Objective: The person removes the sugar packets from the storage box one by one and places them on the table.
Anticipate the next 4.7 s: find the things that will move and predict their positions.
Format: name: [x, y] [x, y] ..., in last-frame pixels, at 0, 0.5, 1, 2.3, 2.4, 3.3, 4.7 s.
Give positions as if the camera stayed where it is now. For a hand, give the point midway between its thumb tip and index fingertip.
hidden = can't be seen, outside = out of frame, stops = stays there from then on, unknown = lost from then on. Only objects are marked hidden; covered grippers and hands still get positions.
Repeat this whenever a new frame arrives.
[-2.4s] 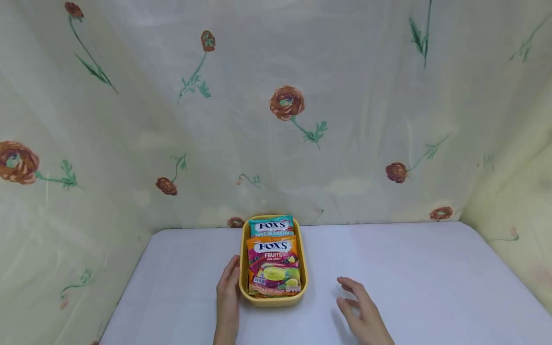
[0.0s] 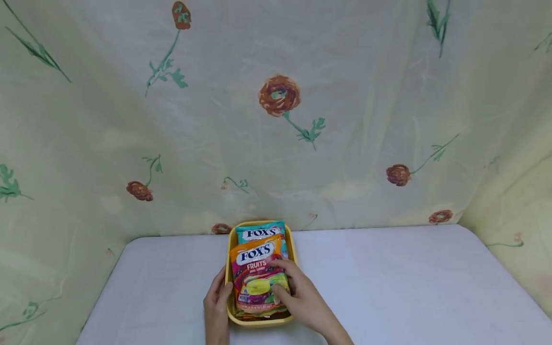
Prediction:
orange Fox's Fruits candy packet: [260, 275] [261, 274] [263, 270] [278, 259] [280, 259] [291, 253] [307, 247]
right hand: [281, 266] [283, 261] [288, 256] [305, 246] [307, 245] [317, 241] [334, 237]

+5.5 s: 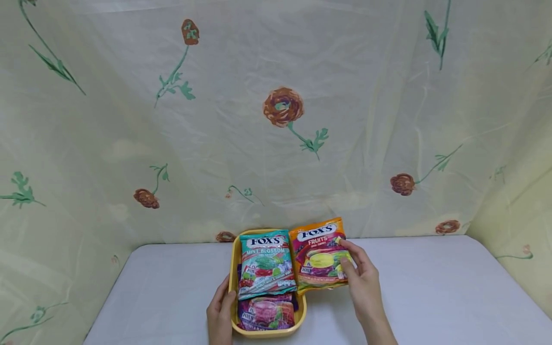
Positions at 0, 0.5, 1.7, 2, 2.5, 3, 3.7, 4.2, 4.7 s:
orange Fox's Fruits candy packet: [320, 255] [325, 255] [330, 263] [327, 266] stops
teal Fox's Mint Blossom candy packet: [267, 264] [267, 264] [267, 264] [267, 264] [267, 264] [267, 264] [267, 264] [267, 264] [256, 273]
right hand: [348, 243] [352, 243] [355, 248] [352, 253] [353, 261] [364, 259] [352, 268] [305, 261] [284, 252]

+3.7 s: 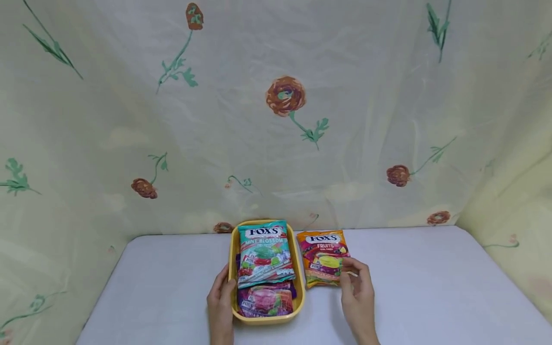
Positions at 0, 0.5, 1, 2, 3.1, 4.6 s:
teal Fox's Mint Blossom candy packet: [265, 253] [265, 253] [264, 254] [262, 252] [262, 255] [276, 247]
right hand: [349, 258] [304, 250] [283, 242] [284, 239] [282, 245] [305, 235]

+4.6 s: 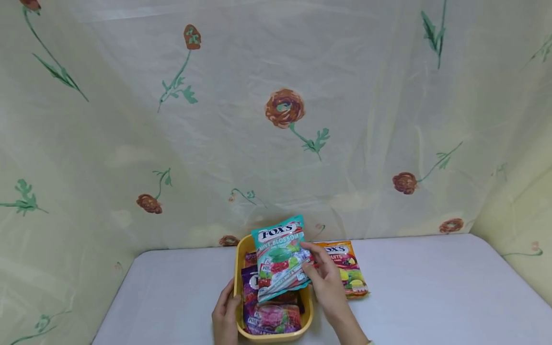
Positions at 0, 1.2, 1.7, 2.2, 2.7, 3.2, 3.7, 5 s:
teal Fox's Mint Blossom candy packet: [281, 259] [302, 251] [310, 247] [321, 245] [326, 244] [331, 244] [341, 243] [359, 243]
right hand: [311, 246] [333, 237] [342, 235] [354, 233] [359, 232] [363, 231] [372, 230] [390, 232]

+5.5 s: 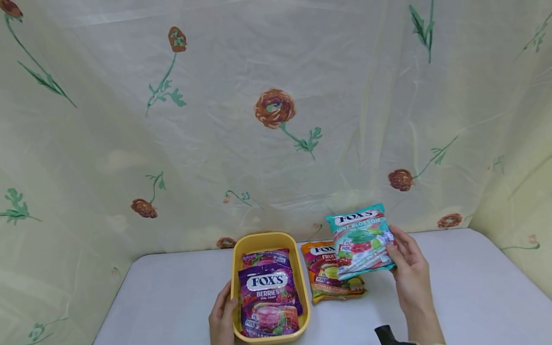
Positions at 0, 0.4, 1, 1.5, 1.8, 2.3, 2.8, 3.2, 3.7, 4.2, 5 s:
teal Fox's Mint Blossom candy packet: [361, 241] [367, 241] [376, 242] [381, 247] [382, 250] [380, 257] [381, 261] stops
right hand: [393, 230] [398, 230] [405, 231] [409, 234] [408, 235] [406, 241] [408, 247] [410, 249] [413, 250] [397, 239] [344, 239]

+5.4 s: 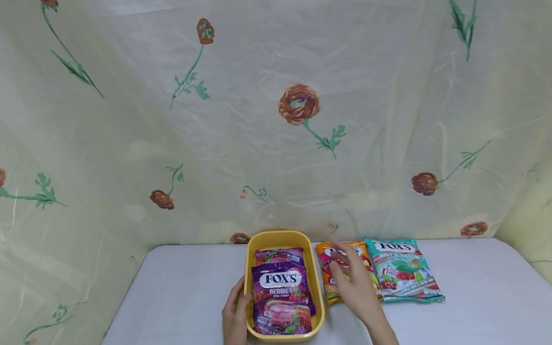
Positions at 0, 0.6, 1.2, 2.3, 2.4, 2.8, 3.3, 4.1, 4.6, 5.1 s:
purple Fox's Berries candy packet: [281, 298] [281, 298] [278, 295] [275, 291] [276, 291] [277, 288] [282, 280] [292, 280] [297, 282] [306, 283]
right hand: [336, 246] [285, 275] [293, 272] [286, 281] [287, 280] [292, 274] [302, 265] [316, 265] [322, 266] [329, 268]

